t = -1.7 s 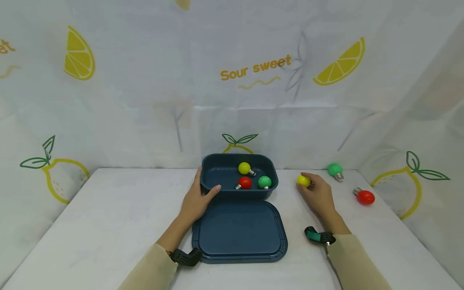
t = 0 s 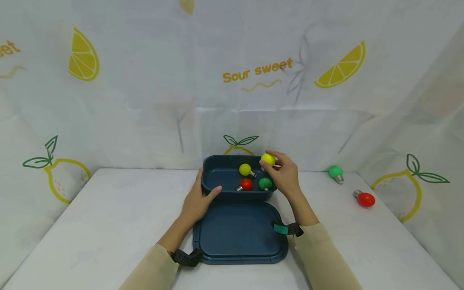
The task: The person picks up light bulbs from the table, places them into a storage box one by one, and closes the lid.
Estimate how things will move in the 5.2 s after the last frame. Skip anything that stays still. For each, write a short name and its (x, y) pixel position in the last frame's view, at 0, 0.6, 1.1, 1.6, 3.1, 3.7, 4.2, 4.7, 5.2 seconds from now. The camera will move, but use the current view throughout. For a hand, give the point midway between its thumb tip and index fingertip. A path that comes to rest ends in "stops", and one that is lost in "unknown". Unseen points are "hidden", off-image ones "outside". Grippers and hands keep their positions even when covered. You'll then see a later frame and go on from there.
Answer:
yellow light bulb: (268, 160) (264, 166) (261, 169) (258, 174) stops
right hand: (269, 157) (266, 163) (263, 169) (260, 174) (262, 170) (301, 163) (323, 168) (336, 170) (342, 171)

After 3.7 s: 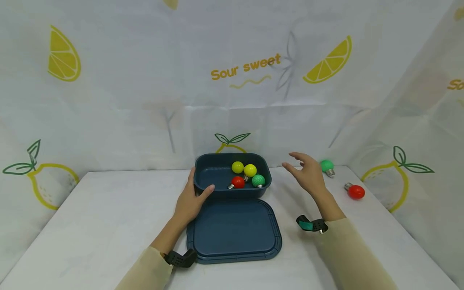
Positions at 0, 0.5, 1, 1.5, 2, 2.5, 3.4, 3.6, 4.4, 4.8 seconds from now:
green light bulb: (327, 167) (327, 167) (325, 166) (326, 166) (322, 169) (311, 171) (297, 177) (294, 177) (271, 157) (263, 153)
right hand: (293, 159) (315, 164) (327, 165) (333, 166) (329, 168) (318, 171) (304, 177) (299, 176) (277, 157) (266, 151)

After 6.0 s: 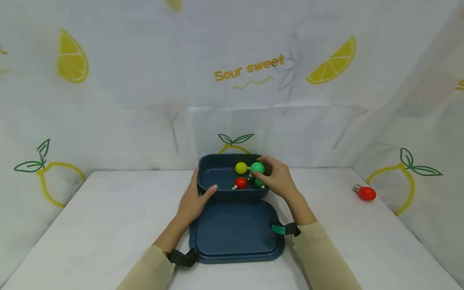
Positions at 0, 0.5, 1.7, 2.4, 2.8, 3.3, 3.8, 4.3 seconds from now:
green light bulb: (257, 169) (253, 176) stops
right hand: (260, 168) (255, 175) (254, 176) (271, 159) (302, 158) (339, 161) (357, 172) (364, 182)

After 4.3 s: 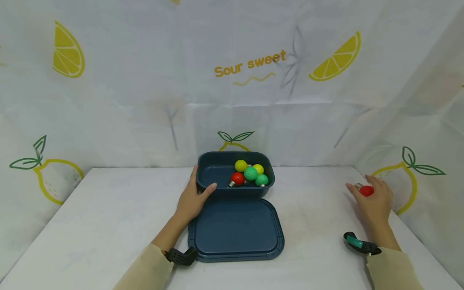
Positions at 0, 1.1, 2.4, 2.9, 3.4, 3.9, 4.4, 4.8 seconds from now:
red light bulb: (365, 190) (350, 190) (303, 171) (276, 156) (263, 159) (257, 169) (252, 179) (248, 181)
right hand: (365, 181) (353, 188) (314, 161) (285, 147) (271, 150) (262, 163) (257, 173) (254, 178)

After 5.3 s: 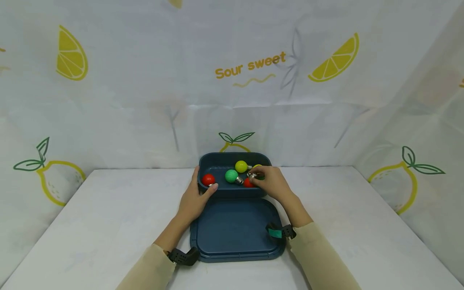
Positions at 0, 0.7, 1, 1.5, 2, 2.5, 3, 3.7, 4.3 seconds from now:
dark blue box lid: (237, 230) (237, 230) (237, 230) (237, 230) (237, 230) (238, 230) (240, 223) (247, 213) (249, 176)
left hand: (212, 175) (209, 175) (204, 181) (200, 209) (203, 227) (205, 230) (203, 222) (201, 212) (191, 170)
right hand: (255, 178) (269, 167) (282, 173) (295, 205) (283, 227) (282, 231) (288, 222) (305, 210) (316, 171)

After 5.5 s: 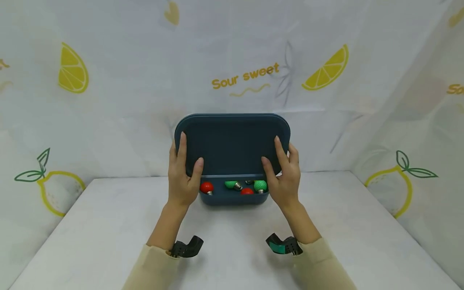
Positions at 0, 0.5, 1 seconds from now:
dark blue box lid: (232, 146) (236, 161) (235, 173)
left hand: (199, 146) (211, 158) (215, 169)
right hand: (276, 148) (273, 154) (269, 166)

